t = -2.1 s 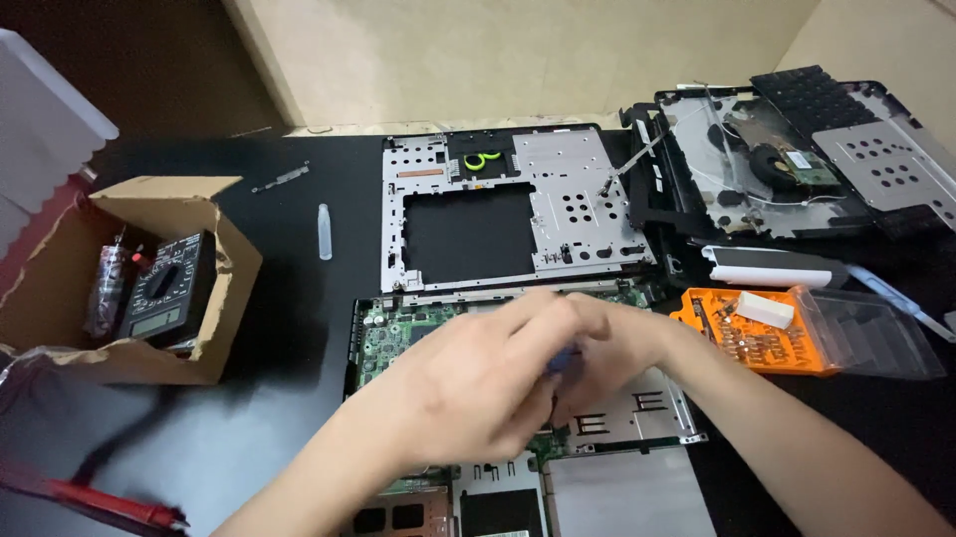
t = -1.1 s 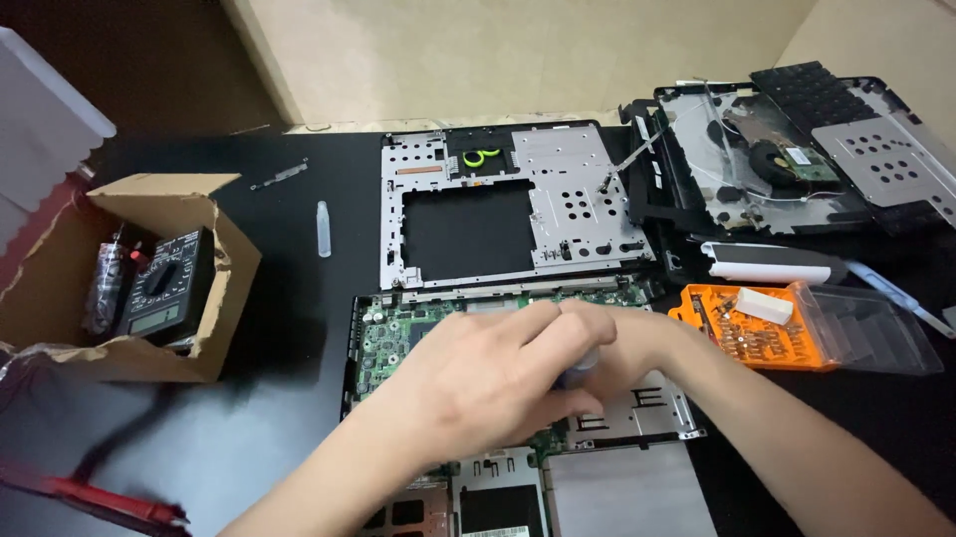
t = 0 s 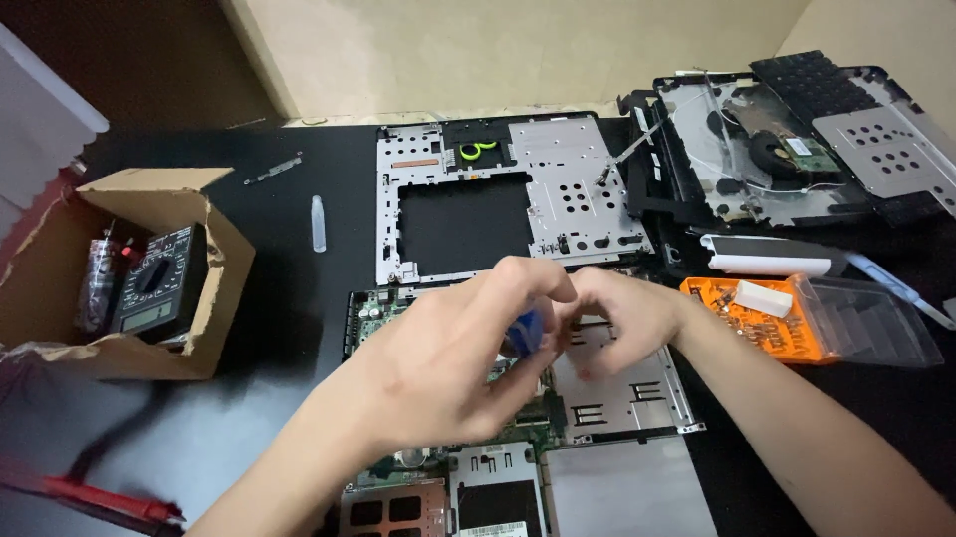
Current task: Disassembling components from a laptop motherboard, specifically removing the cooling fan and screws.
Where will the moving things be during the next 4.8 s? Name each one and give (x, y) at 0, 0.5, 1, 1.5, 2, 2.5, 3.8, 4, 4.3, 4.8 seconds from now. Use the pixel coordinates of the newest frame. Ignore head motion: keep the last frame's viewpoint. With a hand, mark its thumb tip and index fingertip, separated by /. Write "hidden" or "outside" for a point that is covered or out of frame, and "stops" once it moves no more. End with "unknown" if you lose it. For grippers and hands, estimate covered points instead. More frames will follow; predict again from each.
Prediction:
blue-handled screwdriver: (524, 331) (519, 332) (512, 331) (497, 317) (487, 291) (483, 272) (478, 221) (492, 233) (508, 248) (507, 245)
small circuit module with black cable: hidden hidden hidden (545, 350) (550, 381) (536, 385) (531, 377) stops
left hand: (542, 350)/(558, 304) (529, 349)/(555, 300) (517, 349)/(544, 295) (499, 337)/(527, 282) (494, 311)/(513, 254) (492, 293)/(506, 236) (495, 251)/(496, 182) (503, 262)/(514, 199) (515, 274)/(530, 218) (510, 271)/(529, 214)
right hand: (580, 370)/(555, 359) (546, 396)/(564, 394) (558, 391)/(558, 393) (572, 355)/(574, 357) (543, 324)/(521, 317) (549, 306)/(535, 297) (537, 305)/(527, 301) (537, 303)/(531, 296) stops

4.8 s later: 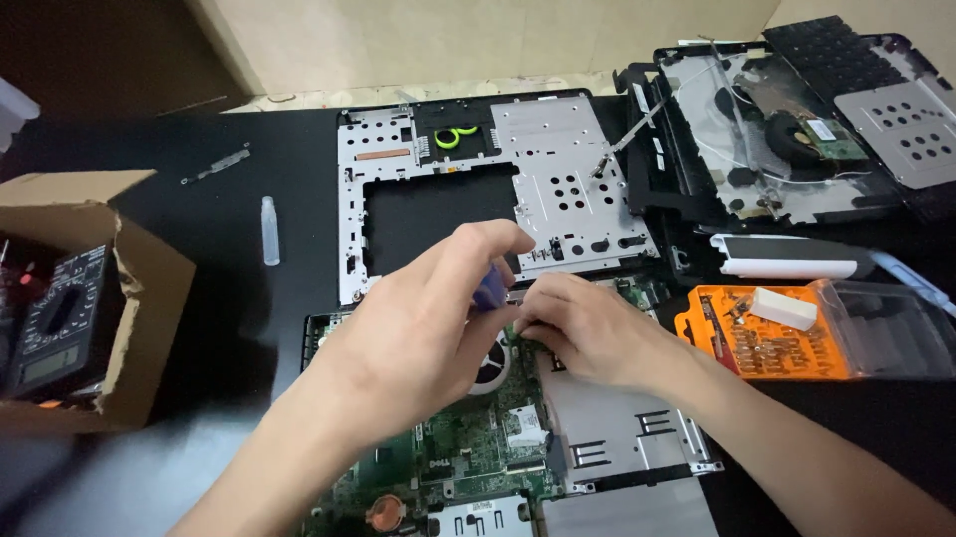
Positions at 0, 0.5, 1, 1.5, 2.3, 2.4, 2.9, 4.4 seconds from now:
blue-handled screwdriver: (490, 288) (486, 286) (490, 287) (493, 290) (497, 294) (497, 294) (518, 302) (507, 295)
left hand: (495, 320)/(517, 247) (484, 320)/(515, 252) (480, 324)/(512, 255) (480, 321)/(526, 248) (482, 319)/(536, 255) (481, 319)/(536, 253) (485, 335)/(555, 265) (502, 321)/(547, 256)

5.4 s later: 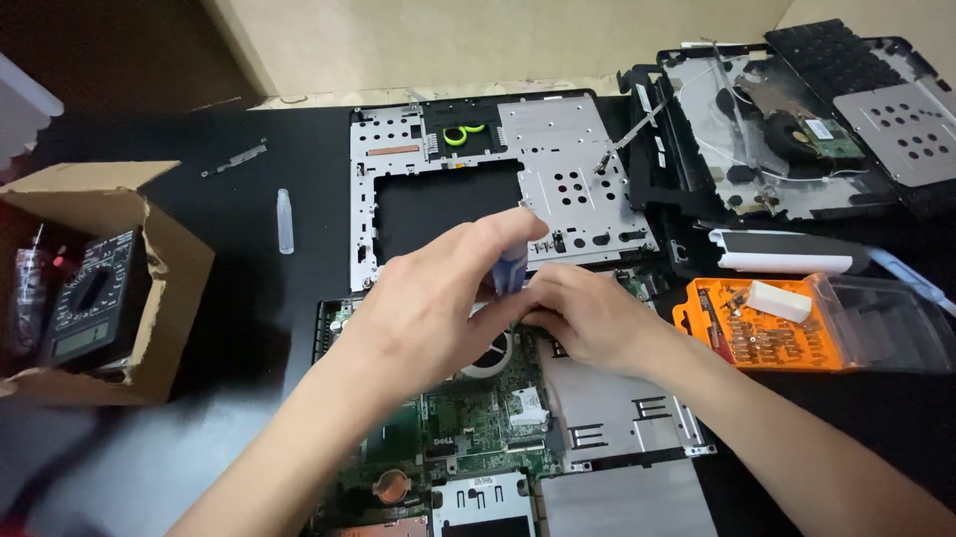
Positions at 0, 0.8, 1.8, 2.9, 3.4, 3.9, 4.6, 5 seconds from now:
blue-handled screwdriver: (508, 273) (503, 269) (499, 276) (502, 285) (501, 283) (499, 292) (499, 276) (486, 283)
small circuit module with black cable: (526, 407) (525, 408) (512, 423) (511, 427) (511, 428) (510, 428) (517, 427) (509, 428)
left hand: (525, 297)/(533, 232) (496, 292)/(530, 230) (503, 301)/(518, 242) (514, 300)/(536, 251) (509, 303)/(528, 251) (509, 308)/(526, 250) (532, 306)/(496, 253) (519, 298)/(518, 242)

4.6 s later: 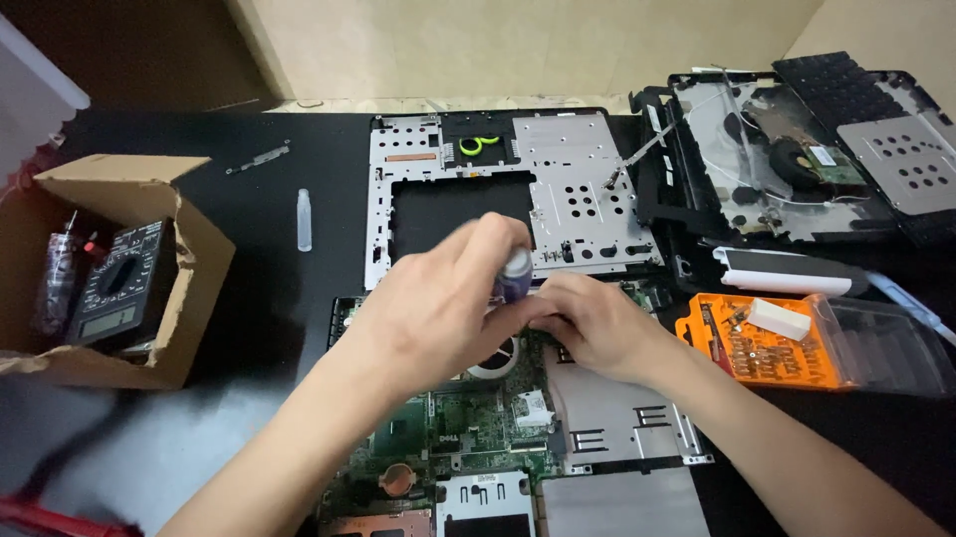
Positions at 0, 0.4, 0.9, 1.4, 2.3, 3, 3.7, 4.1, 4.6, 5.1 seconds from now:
blue-handled screwdriver: (514, 277) (503, 282) (506, 278) (507, 283) (464, 244) (348, 256) (320, 377) (273, 529) (380, 473) (375, 443)
small circuit module with black cable: (532, 409) (524, 407) (523, 407) (522, 408) (525, 407) (733, 376) (743, 338) stops
left hand: (543, 307)/(512, 255) (533, 298)/(534, 246) (525, 302)/(533, 235) (503, 305)/(541, 234) (497, 274)/(487, 186) (411, 286)/(304, 114) unknown
right hand: (539, 318)/(531, 310) (535, 316)/(537, 316) (538, 316)/(536, 319) (535, 316)/(533, 316) (546, 311)/(543, 311) (789, 301)/(766, 296) (636, 461)/(646, 361) outside/(444, 478) outside/(461, 446) (471, 531)/(461, 453)

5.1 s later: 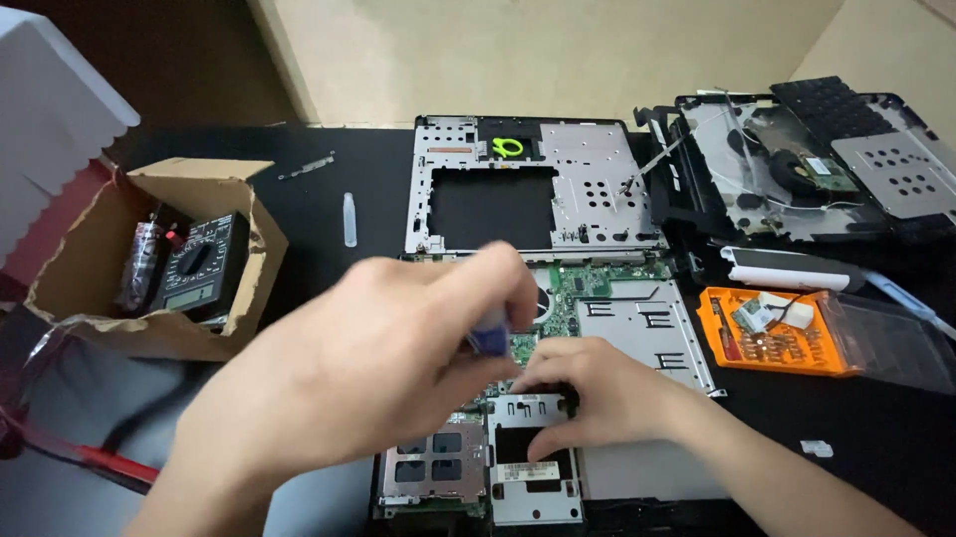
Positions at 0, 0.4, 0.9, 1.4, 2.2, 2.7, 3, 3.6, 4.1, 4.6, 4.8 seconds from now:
blue-handled screwdriver: (490, 337) (500, 355) (529, 360) (499, 350) (503, 353) (507, 360) (511, 363) (504, 356) (510, 365) (507, 354) (506, 351)
left hand: (491, 369)/(499, 322) (515, 380)/(515, 345) (522, 386)/(539, 356) (511, 378)/(509, 346) (508, 374)/(512, 345) (512, 375)/(515, 353) (499, 381)/(511, 358) (478, 364)/(492, 358) (428, 386)/(500, 372) (474, 376)/(518, 349) (491, 368)/(488, 330)
right hand: (529, 459)/(516, 399) (527, 455)/(508, 399) (527, 454)/(518, 405) (529, 455)/(513, 398) (530, 455)/(514, 398) (525, 452)/(506, 400) (521, 447)/(504, 402) (520, 448)/(503, 402) (523, 449)/(557, 422) (489, 400)/(495, 361) (477, 417)/(497, 395)

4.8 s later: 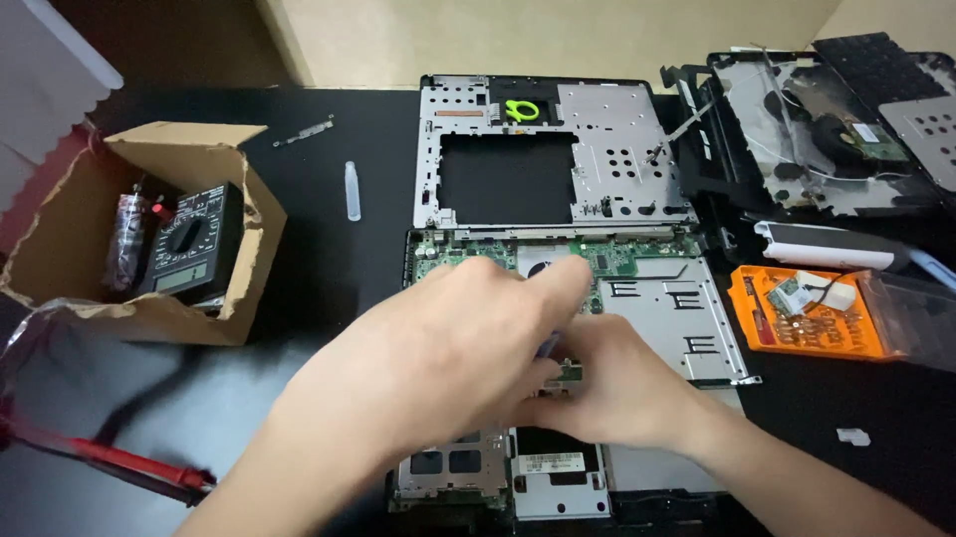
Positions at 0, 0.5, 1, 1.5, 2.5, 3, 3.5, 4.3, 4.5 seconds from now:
blue-handled screwdriver: (547, 346) (426, 245) (352, 388) (401, 420) (363, 444) (303, 441) outside (588, 380) (600, 381)
laptop base with green motherboard: (571, 371) (571, 371) (585, 373) (607, 362) (657, 362) (625, 378) (590, 391) (594, 373) (594, 373)
black plastic slot card: hidden hidden hidden hidden hidden (410, 431) (106, 192) (153, 269) (153, 269)
left hand: (528, 365)/(526, 322) (441, 272)/(439, 181) (413, 424)/(432, 406) (443, 484)/(463, 478) (532, 530)/(531, 493) (396, 477)/(342, 503) (55, 143)/outside (498, 454)/(591, 382) (513, 433)/(587, 380)
right hand: (508, 413)/(529, 389) outside/(471, 388) outside/(488, 380) outside/(547, 340) outside/(593, 326) outside/(551, 354) outside/(481, 396) (609, 470)/(571, 398) (616, 430)/(617, 396)

